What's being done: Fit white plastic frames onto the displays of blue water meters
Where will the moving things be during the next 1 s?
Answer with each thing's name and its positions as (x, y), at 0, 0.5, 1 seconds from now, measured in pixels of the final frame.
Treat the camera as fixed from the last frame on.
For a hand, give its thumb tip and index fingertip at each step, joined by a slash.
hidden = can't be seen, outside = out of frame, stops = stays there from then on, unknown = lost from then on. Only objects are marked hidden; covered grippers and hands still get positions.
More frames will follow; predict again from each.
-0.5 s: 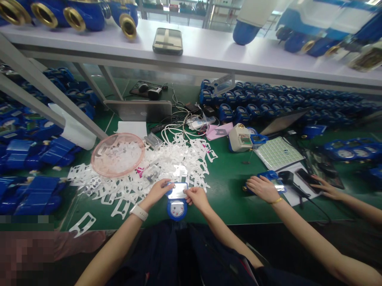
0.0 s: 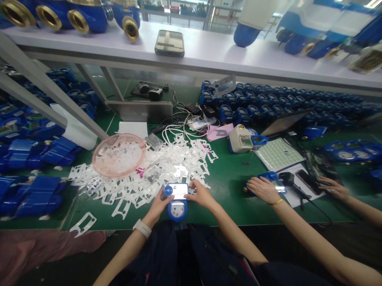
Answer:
right hand: (186, 196)/(188, 188) (177, 183)/(183, 184) (177, 196)/(186, 181)

